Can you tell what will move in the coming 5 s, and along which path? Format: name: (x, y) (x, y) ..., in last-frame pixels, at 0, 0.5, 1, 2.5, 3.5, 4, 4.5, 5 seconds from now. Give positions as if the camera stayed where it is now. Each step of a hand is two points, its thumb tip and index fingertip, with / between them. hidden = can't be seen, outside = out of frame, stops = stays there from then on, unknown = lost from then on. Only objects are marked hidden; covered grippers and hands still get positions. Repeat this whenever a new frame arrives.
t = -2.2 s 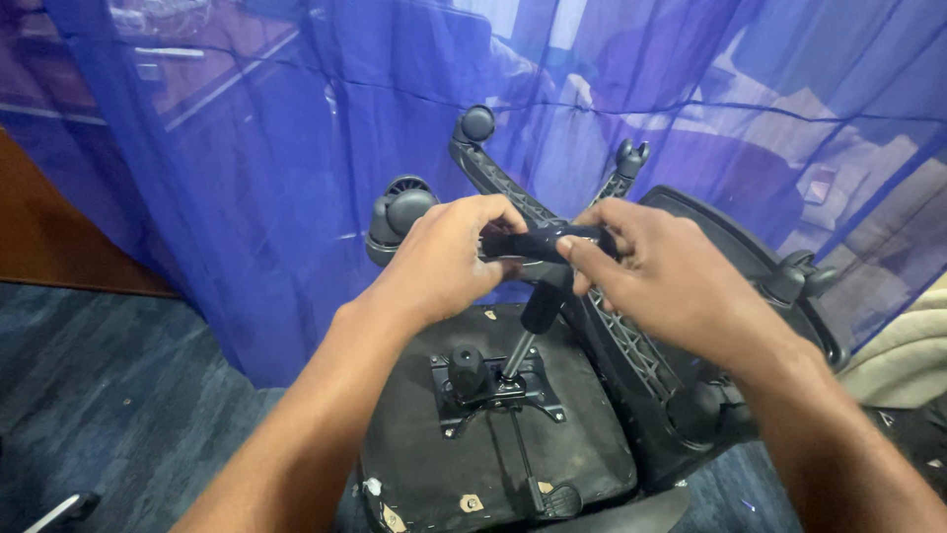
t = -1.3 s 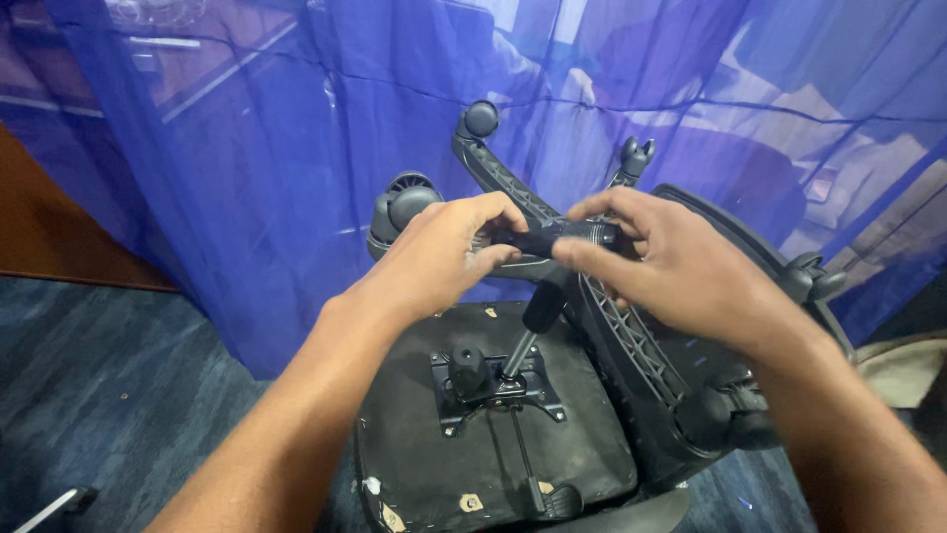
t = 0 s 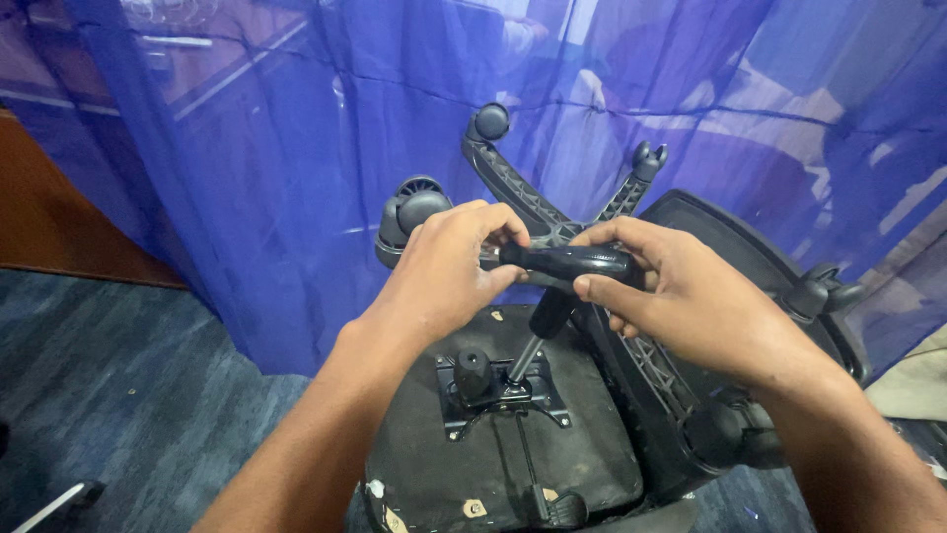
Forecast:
right hand: (569, 287)/(563, 258) (574, 280)/(565, 264) (575, 275)/(568, 240) (585, 280)/(588, 246) (597, 282)/(593, 240) (588, 278)/(592, 244) (590, 279)/(588, 254) (592, 260)/(592, 262)

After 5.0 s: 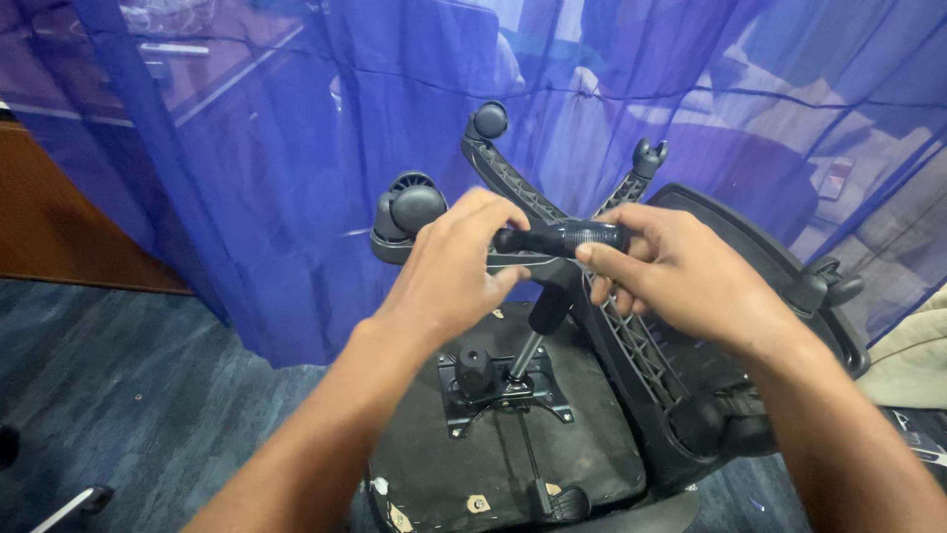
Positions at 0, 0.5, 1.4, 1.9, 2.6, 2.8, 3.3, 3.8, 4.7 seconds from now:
left hand: (519, 269)/(516, 229) (517, 267)/(510, 231) (512, 262)/(515, 229) (506, 263)/(501, 228) (507, 265)/(507, 230) (500, 258)/(509, 232) (501, 260)/(500, 226) (502, 263)/(496, 227) (517, 278)/(518, 235)
right hand: (584, 253)/(585, 255) (588, 265)/(581, 258) (569, 271)/(577, 241) (557, 267)/(569, 230) (565, 263)/(570, 253) (564, 242)/(566, 281) (563, 242)/(573, 269) (572, 237)/(575, 273) (577, 256)/(582, 279)

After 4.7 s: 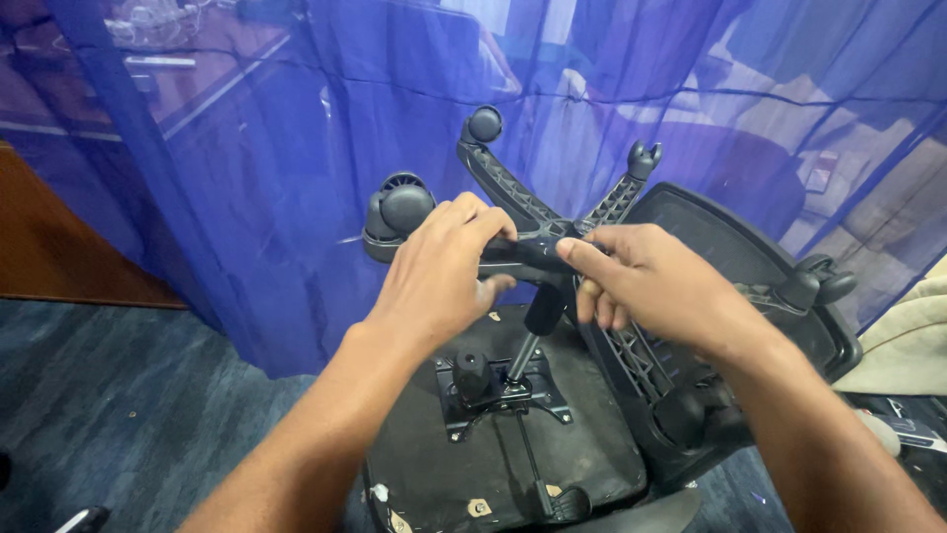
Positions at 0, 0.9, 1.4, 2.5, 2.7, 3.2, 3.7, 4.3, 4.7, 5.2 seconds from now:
black-handled screwdriver: (524, 253) (515, 249) (504, 259) (511, 237) (513, 240) (511, 225) (511, 235) (515, 231) (508, 238) (507, 225)
left hand: (505, 278)/(504, 236) (496, 268)/(487, 232) (486, 273)/(482, 237) (489, 251)/(489, 223) (492, 257)/(490, 225) (498, 246)/(492, 212) (501, 254)/(496, 222) (495, 244)/(489, 216) (489, 249)/(487, 225) (488, 243)/(488, 210)
right hand: (562, 254)/(569, 277) (552, 251)/(559, 281) (534, 271)/(544, 299) (542, 257)/(539, 242) (547, 226)/(545, 265) (548, 223)/(543, 240) (553, 207)/(539, 272) (550, 238)/(546, 239) (550, 217)/(537, 275) (541, 215)/(532, 240)

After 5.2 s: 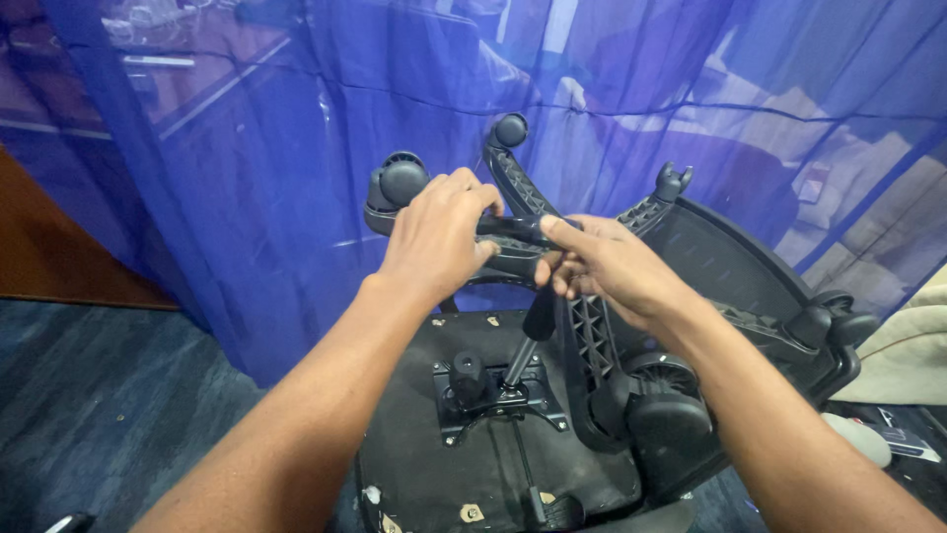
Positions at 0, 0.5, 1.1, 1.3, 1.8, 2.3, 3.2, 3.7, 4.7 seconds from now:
black-handled screwdriver: (512, 230) (516, 226) (485, 238) (482, 226) (628, 234) (661, 249) (661, 243) (565, 270) (464, 337)
five-legged office chair base with casters: (564, 253) (564, 258) (563, 265) (561, 261) (575, 247) (562, 241) (566, 237) (547, 249) (537, 258)
left hand: (492, 247)/(493, 215) (487, 239)/(489, 212) (466, 249)/(477, 224) (460, 237)/(469, 214) (517, 239)/(503, 214) (550, 271)/(538, 260) (484, 253)/(485, 224) (453, 263)/(458, 252) (449, 358)/(474, 336)
right hand: (546, 221)/(536, 246) (547, 243)/(547, 223) (505, 255)/(497, 242) (506, 206)/(501, 245) (700, 210)/(681, 221) (723, 226)/(706, 232) (705, 220)/(681, 227) (570, 250)/(574, 259) (456, 340)/(475, 332)

